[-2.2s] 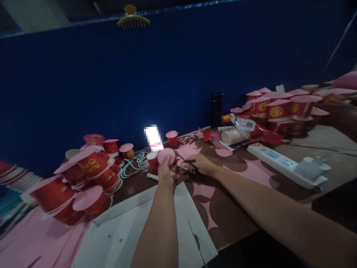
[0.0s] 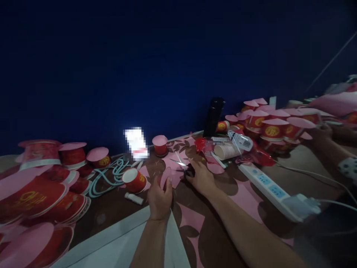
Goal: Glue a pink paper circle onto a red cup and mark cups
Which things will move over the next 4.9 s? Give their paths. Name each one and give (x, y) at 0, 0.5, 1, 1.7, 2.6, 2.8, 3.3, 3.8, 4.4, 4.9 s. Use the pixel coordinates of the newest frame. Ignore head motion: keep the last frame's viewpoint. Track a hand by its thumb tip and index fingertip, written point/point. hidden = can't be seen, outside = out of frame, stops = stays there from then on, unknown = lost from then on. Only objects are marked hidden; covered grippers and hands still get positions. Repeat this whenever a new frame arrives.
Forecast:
pink paper circle: (166, 177) (163, 176) (167, 173) (163, 174) (159, 169) (158, 168) (154, 169) (152, 163) (150, 164) (159, 164)
black-handled scissors: (186, 167) (186, 172) (181, 177) (181, 177) (181, 177) (181, 177) (182, 174) (179, 180) stops
white marker pen: (218, 160) (218, 160) (218, 160) hidden (211, 161) (214, 169) stops
left hand: (169, 179)/(164, 173) (167, 176)/(161, 170) (167, 175)/(167, 170) (167, 175)/(161, 171) (161, 174)/(160, 172) (162, 175)/(159, 170) (158, 174)/(155, 170) (153, 171)/(150, 172) (150, 172)/(148, 173) (156, 172)/(156, 170)
right hand: (186, 174)/(189, 160) (189, 177)/(189, 173) (191, 168)/(191, 165) (208, 162)/(209, 161) (208, 162)/(213, 156) (192, 170)/(191, 162) (183, 178)/(182, 168) (176, 186)/(176, 185) (172, 196)/(172, 187) (171, 192)/(171, 183)

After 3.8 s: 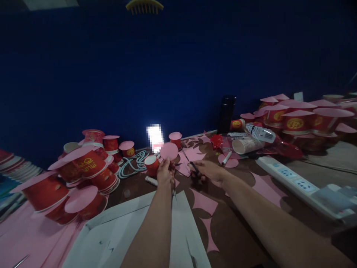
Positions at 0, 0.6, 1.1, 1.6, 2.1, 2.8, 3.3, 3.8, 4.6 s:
pink paper circle: (169, 151) (167, 152) (175, 153) (175, 153) (176, 153) (176, 153) (175, 154) (185, 159) (186, 170)
black-handled scissors: (192, 167) (190, 170) (190, 169) (189, 168) (189, 168) (189, 168) (202, 161) (202, 164) hidden
left hand: (170, 157)/(167, 159) (167, 159)/(166, 161) (172, 158)/(172, 159) (173, 158)/(173, 159) (172, 158)/(172, 159) (172, 158)/(172, 159) (172, 159)/(172, 160) (181, 163)/(175, 156) (178, 173)/(177, 166)
right hand: (189, 168)/(190, 170) (186, 176)/(186, 173) (185, 174)/(185, 170) (185, 175)/(184, 170) (186, 174)/(186, 169) (186, 175)/(184, 170) (205, 167)/(204, 163) (204, 164)/(204, 161) (192, 167)/(193, 159)

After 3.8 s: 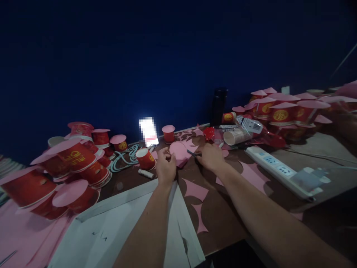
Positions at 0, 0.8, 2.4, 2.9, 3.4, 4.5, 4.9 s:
pink paper circle: (178, 150) (179, 161) hidden (178, 161) (178, 161) stops
white glue stick: (146, 173) (146, 173) (172, 146) (182, 159) (182, 158) (182, 157) (182, 160)
left hand: (174, 154)/(168, 148) (171, 163)/(170, 158) unknown
right hand: (197, 155)/(197, 152) (185, 158)/(186, 150) (164, 152)/(165, 149) (182, 163)/(181, 159) (183, 162)/(181, 161) (184, 161)/(181, 158) (183, 165)/(182, 164)

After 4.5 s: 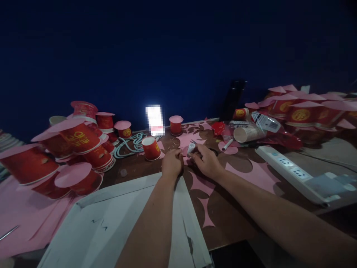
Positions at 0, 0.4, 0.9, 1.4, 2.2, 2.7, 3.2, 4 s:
pink paper circle: (185, 154) (185, 155) (181, 149) (182, 148) (197, 145) (193, 147) stops
white glue stick: (191, 149) (190, 152) (212, 138) (210, 143) (214, 147) stops
left hand: (182, 152)/(184, 153) (181, 153)/(185, 153) (181, 150)/(182, 148) (181, 149)/(182, 143) (185, 148)/(181, 144) (189, 149)/(185, 157) (190, 149)/(187, 158) (195, 153)/(192, 158)
right hand: (192, 153)/(190, 150) (191, 157)/(189, 156) (210, 138)/(211, 138) (211, 143)/(213, 143) (202, 146)/(206, 152) (197, 149)/(200, 155) stops

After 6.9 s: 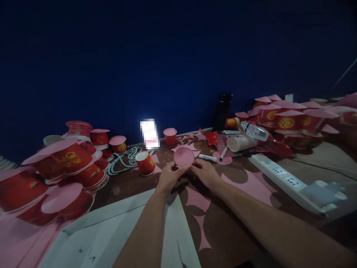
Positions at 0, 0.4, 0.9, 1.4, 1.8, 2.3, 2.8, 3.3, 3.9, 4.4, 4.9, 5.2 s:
pink paper circle: (184, 157) (180, 161) (183, 161) (183, 164) (186, 162) (189, 170) (189, 169) (185, 165) (169, 159) (165, 155) stops
black-handled scissors: hidden (193, 158) (193, 158) (193, 158) (193, 158) (193, 158) hidden hidden (195, 162) (195, 162) (186, 168) (178, 173)
left hand: (188, 166)/(185, 164) (183, 164)/(181, 165) (184, 165)/(183, 161) (176, 168)/(181, 162) (174, 166)/(169, 152) (185, 168)/(182, 158) (182, 162)/(182, 159) (184, 168)/(181, 161) (172, 162)/(167, 160) (168, 160)/(163, 160) unknown
right hand: (188, 165)/(190, 169) (183, 172)/(184, 175) (183, 171)/(184, 173) unknown

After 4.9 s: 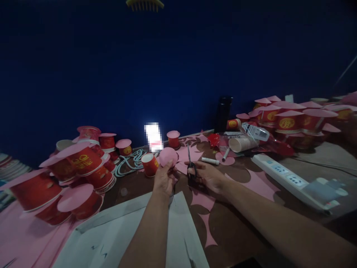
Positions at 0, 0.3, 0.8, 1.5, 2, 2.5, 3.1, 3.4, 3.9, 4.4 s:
black-handled scissors: (191, 167) (184, 172) (183, 172) (183, 173) (183, 173) (183, 173) (183, 173) (190, 167) (201, 156) (204, 158)
right hand: (189, 170)/(186, 163) (185, 181)/(180, 171) (183, 182)/(178, 173) (183, 182)/(179, 172) (183, 182)/(178, 173) (183, 182)/(178, 173) (183, 181)/(179, 172) (190, 169)/(187, 161) (202, 159)/(198, 152) (207, 162)/(207, 157)

